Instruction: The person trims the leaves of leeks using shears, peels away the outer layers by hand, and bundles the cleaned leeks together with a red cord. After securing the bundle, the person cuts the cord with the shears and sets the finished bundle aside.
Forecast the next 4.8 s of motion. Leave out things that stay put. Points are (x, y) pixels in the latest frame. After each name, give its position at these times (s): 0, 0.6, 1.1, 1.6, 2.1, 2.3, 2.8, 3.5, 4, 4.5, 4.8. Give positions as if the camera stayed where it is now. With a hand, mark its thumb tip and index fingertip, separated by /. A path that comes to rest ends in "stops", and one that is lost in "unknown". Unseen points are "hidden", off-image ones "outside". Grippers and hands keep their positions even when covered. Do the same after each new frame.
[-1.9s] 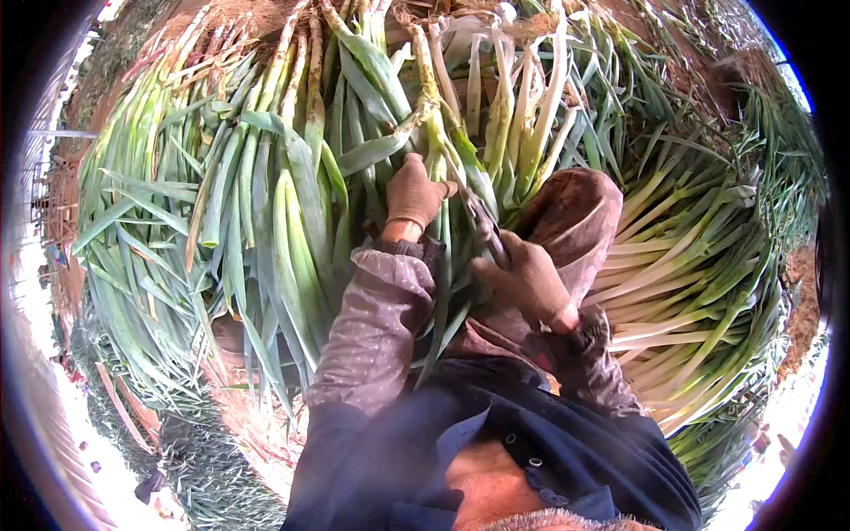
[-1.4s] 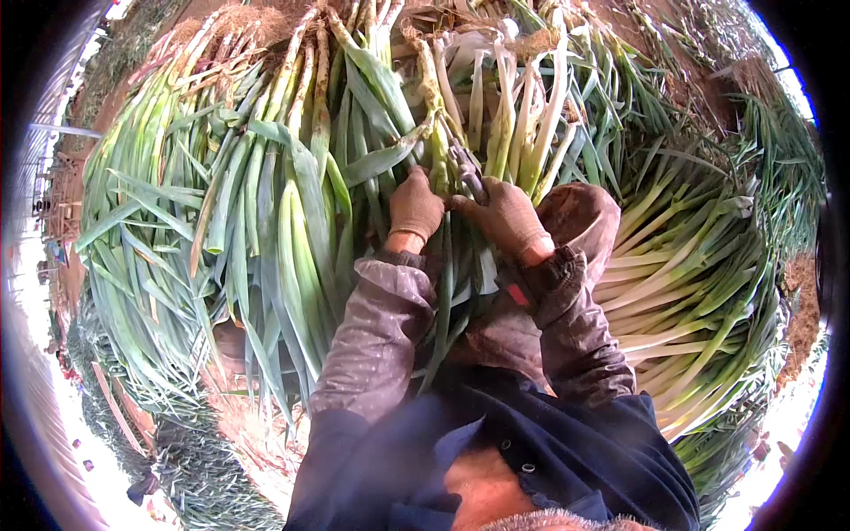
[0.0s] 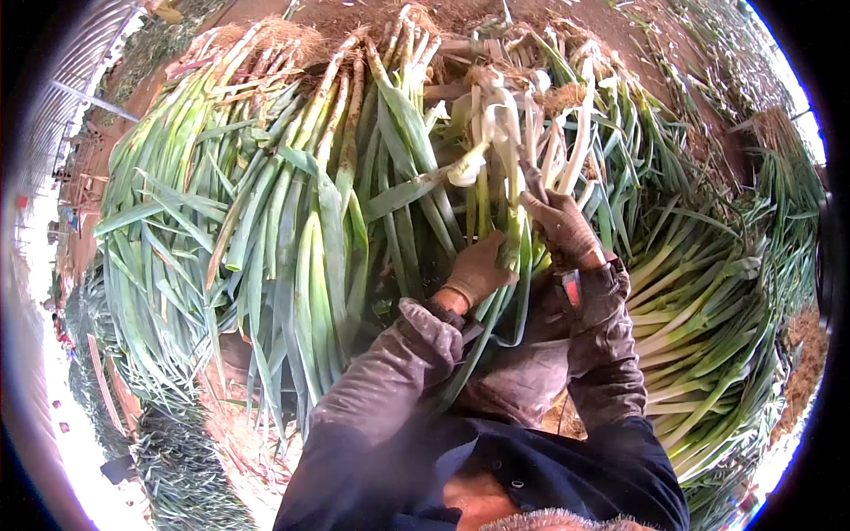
metal air gun with long nozzle: (530, 173) (513, 175) (475, 235) (481, 269) (454, 291) (451, 263) (454, 194) (463, 121) (485, 183) (470, 187) (503, 153)
thick leek: (515, 212) (486, 223) (486, 223) (486, 223) (486, 223) (486, 223) (486, 223) (486, 223) (486, 223) hidden hidden
leek: (396, 106) (391, 105) (418, 220) (431, 225) (420, 205) (419, 205) (425, 201) (438, 202) (450, 199) hidden hidden
bunch of peeled leeks: (555, 166) (555, 166) (555, 166) (555, 166) (555, 166) (555, 166) (555, 166) (555, 166) (555, 166) (537, 193) (561, 220)
left hand: (512, 276)/(501, 244) (404, 112)/(388, 110) (428, 257)/(422, 233) (430, 252)/(429, 225) (419, 235)/(414, 226) (423, 236)/(414, 228) (426, 236)/(422, 226) (443, 240)/(432, 227) (457, 232)/(449, 223) (534, 264)/(530, 241) (527, 263)/(527, 251)
right hand: (524, 194)/(527, 209) (505, 206)/(515, 221) (468, 286)/(472, 268) (470, 323)/(481, 306) (445, 335)/(465, 337) (440, 302)/(460, 308) (441, 224)/(465, 232) (460, 151)/(448, 138) (478, 215)/(506, 219) (471, 224)/(487, 228) (493, 179)/(500, 198)

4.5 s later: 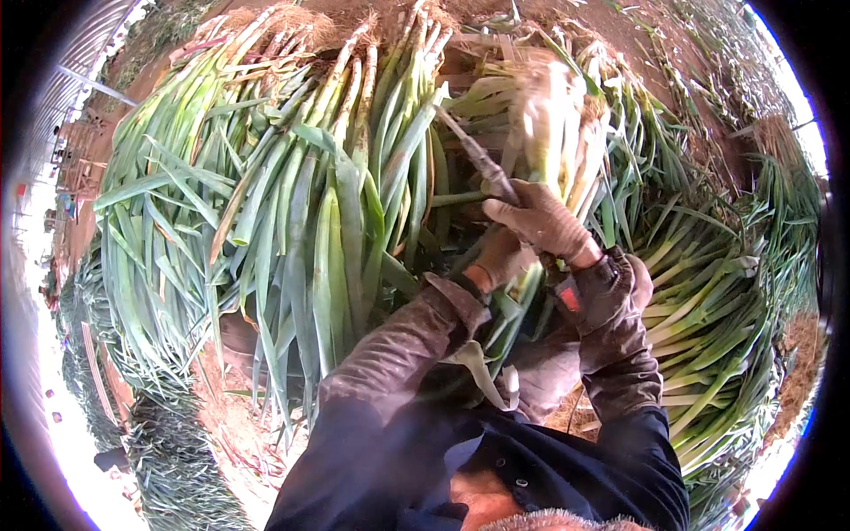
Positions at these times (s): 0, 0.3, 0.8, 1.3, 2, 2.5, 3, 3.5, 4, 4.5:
metal air gun with long nozzle: (487, 167) (520, 136) (483, 162) (515, 254) (500, 239) (501, 187) (498, 130) (518, 111) (452, 192) (491, 233)
bunch of peeled leeks: (547, 179) (571, 206) (564, 193) stops
leek: hidden hidden (438, 100) (499, 184) (474, 189) (482, 176) (481, 163) (502, 169) (490, 153) (490, 153)
leek: hidden hidden hidden hidden hidden hidden hidden hidden (395, 136) (454, 190)
left hand: (543, 250)/(539, 228) (536, 249)/(535, 238) (421, 122)/(403, 106) (488, 240)/(469, 222) (469, 213)/(456, 206) (469, 210)/(459, 207) (467, 212)/(459, 204) (495, 234)/(492, 224) (395, 169)/(380, 155) (456, 216)/(429, 199)
right hand: (488, 202)/(502, 208) (510, 160)/(515, 180) (476, 198)/(486, 207) (503, 304)/(513, 291) (491, 276)/(509, 281) (487, 218)/(510, 228) (484, 154)/(504, 160) (492, 124)/(504, 142) (447, 230)/(467, 235) (487, 278)/(505, 275)

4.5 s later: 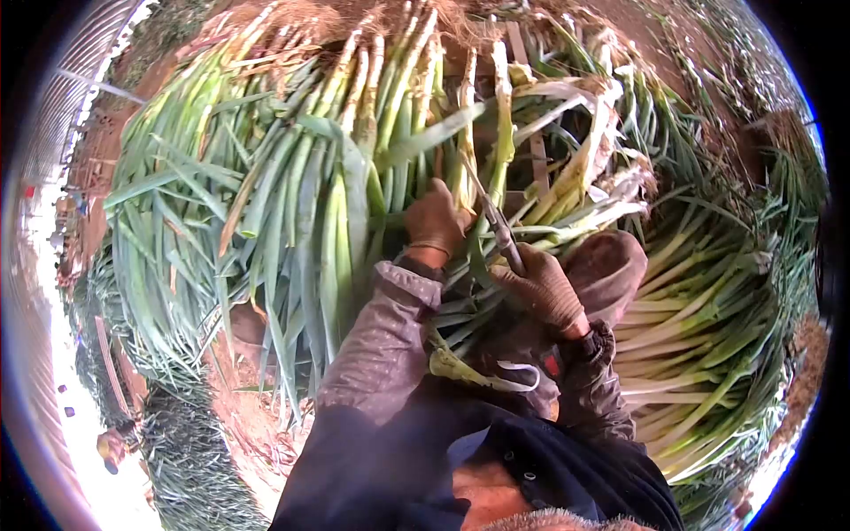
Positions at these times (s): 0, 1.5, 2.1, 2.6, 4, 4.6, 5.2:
metal air gun with long nozzle: (498, 223) (492, 153) (479, 102) (496, 128) (497, 242) (488, 239) (502, 140)
leek: (462, 179) (454, 147) (452, 142) (454, 157) (450, 169) (450, 169) (472, 159)
left hand: (464, 206)/(436, 189) (464, 188)/(433, 167) (461, 183)/(433, 166) (449, 206)/(430, 192) (446, 189)/(429, 181) (443, 179)/(430, 180) (461, 196)/(451, 191)
right hand: (493, 269)/(512, 266) (477, 184)/(510, 191) (464, 119)/(494, 127) (484, 159)/(511, 167) (486, 283)/(516, 283) (479, 278)/(510, 281) (503, 180)/(506, 166)

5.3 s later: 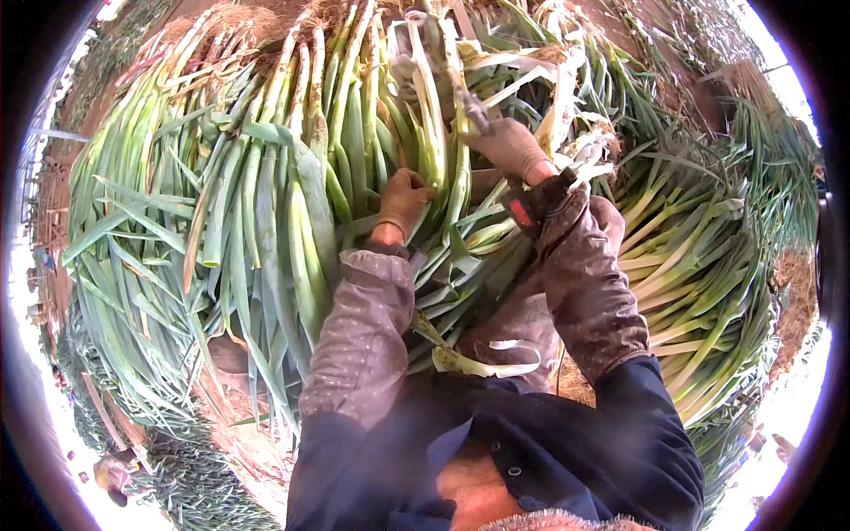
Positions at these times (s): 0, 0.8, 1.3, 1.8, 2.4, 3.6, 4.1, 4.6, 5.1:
metal air gun with long nozzle: (474, 110) (517, 228) (566, 262) (547, 258) (511, 253) hidden hidden (592, 235) (526, 233)
bunch of peeled leeks: (558, 159) (558, 159) (547, 178) (540, 205) (540, 205) (490, 205) (526, 183) (634, 10) (583, 85)
leek: (461, 159) (461, 159) (461, 159) (469, 169) (477, 150) hidden hidden hidden hidden
leek: (437, 146) (435, 145) (429, 171) (437, 140) (438, 145) hidden hidden hidden hidden
left hand: (433, 193)/(424, 187) (464, 204)/(445, 178) (528, 208)/(531, 193) (469, 191)/(453, 161) (477, 195)/(461, 161) (488, 237)/(466, 197) (559, 225)/(551, 178) (646, 21)/(613, 6) (522, 271)/(501, 245)
right hand: (477, 151)/(472, 131) (513, 274)/(529, 276) (553, 314)/(553, 313) (547, 301)/(544, 304) (516, 319)/(521, 300) (536, 249)/(530, 247) (571, 209)/(556, 199) (708, 47)/(699, 38) (597, 167)/(587, 184)

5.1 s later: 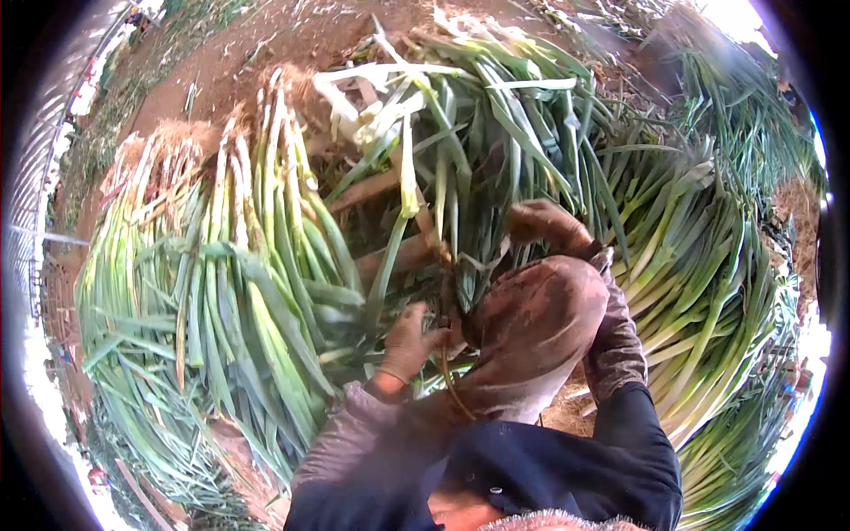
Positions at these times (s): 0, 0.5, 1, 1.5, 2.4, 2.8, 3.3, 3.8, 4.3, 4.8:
metal air gun with long nozzle: (448, 295) (420, 298) (190, 321) (214, 269) (370, 230) (370, 285) (368, 227) (390, 273) (410, 341) (413, 358)
peeled leek skins: (359, 113) (359, 113) (340, 117) (349, 99) hidden hidden hidden hidden hidden hidden
slender leek: hidden hidden hidden hidden hidden hidden hidden (303, 212) (361, 277) (366, 285)
left hand: (452, 331)/(430, 310) (419, 374)/(423, 390) (325, 415)/(331, 416) (321, 291)/(325, 298) (426, 363)/(433, 363) (433, 406)/(442, 393) (347, 302)/(332, 293) (317, 237)/(298, 227) (385, 304)/(358, 298) (383, 301)/(357, 298)
right hand: (514, 202)/(511, 220) (444, 273)/(443, 251) (353, 143)/(352, 108) (338, 89)/(335, 67) (373, 293)/(375, 276) (374, 334)/(385, 298) (383, 311)/(371, 257) (393, 332)/(399, 296) (418, 386)/(428, 350) (419, 398)/(428, 362)

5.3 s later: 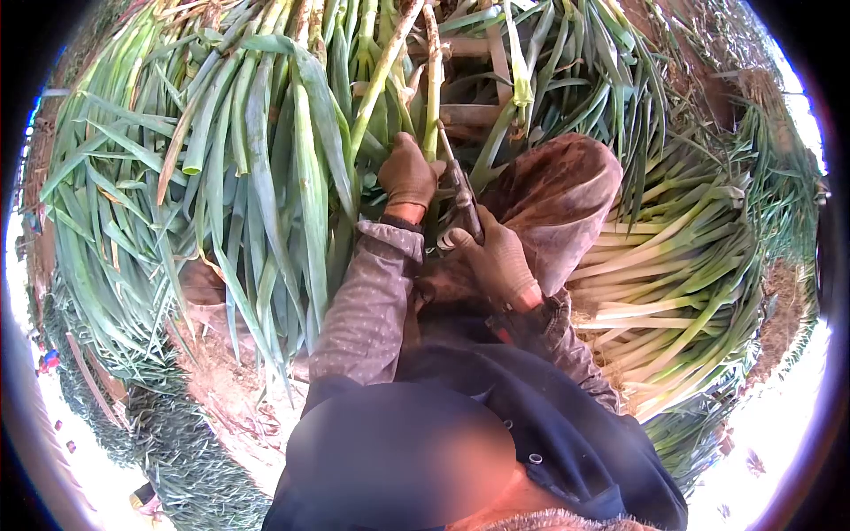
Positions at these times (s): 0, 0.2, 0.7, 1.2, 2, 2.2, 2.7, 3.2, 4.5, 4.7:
metal air gun with long nozzle: (461, 190) (455, 154) (450, 80) (464, 72) (457, 216) (451, 182) (439, 91) (439, 37) (442, 108) (427, 87)
slender leek: (432, 126) (431, 124) (432, 117) (454, 128) (454, 128) (454, 128) (454, 128) (454, 128) hidden hidden
leek: (363, 119) (363, 119) (363, 119) (368, 113) (406, 130) (406, 128) (408, 115) (415, 115) (457, 69) (457, 69)
left hand: (440, 165)/(407, 147) (441, 165)/(406, 145) (442, 164)/(406, 141) (412, 142)/(389, 122) (420, 159)/(399, 165) (417, 155)/(398, 162) (415, 150)/(403, 158) (422, 150)/(408, 157) (388, 65)/(369, 62) (403, 60)/(375, 55)
right hand: (454, 230)/(471, 212) (445, 192)/(466, 186) (440, 112)/(461, 115) (447, 103)/(455, 104) (465, 265)/(467, 237) (456, 226)/(459, 204) (441, 135)/(451, 127) (437, 69)/(449, 70) (455, 151)/(462, 143) (445, 128)/(451, 121)

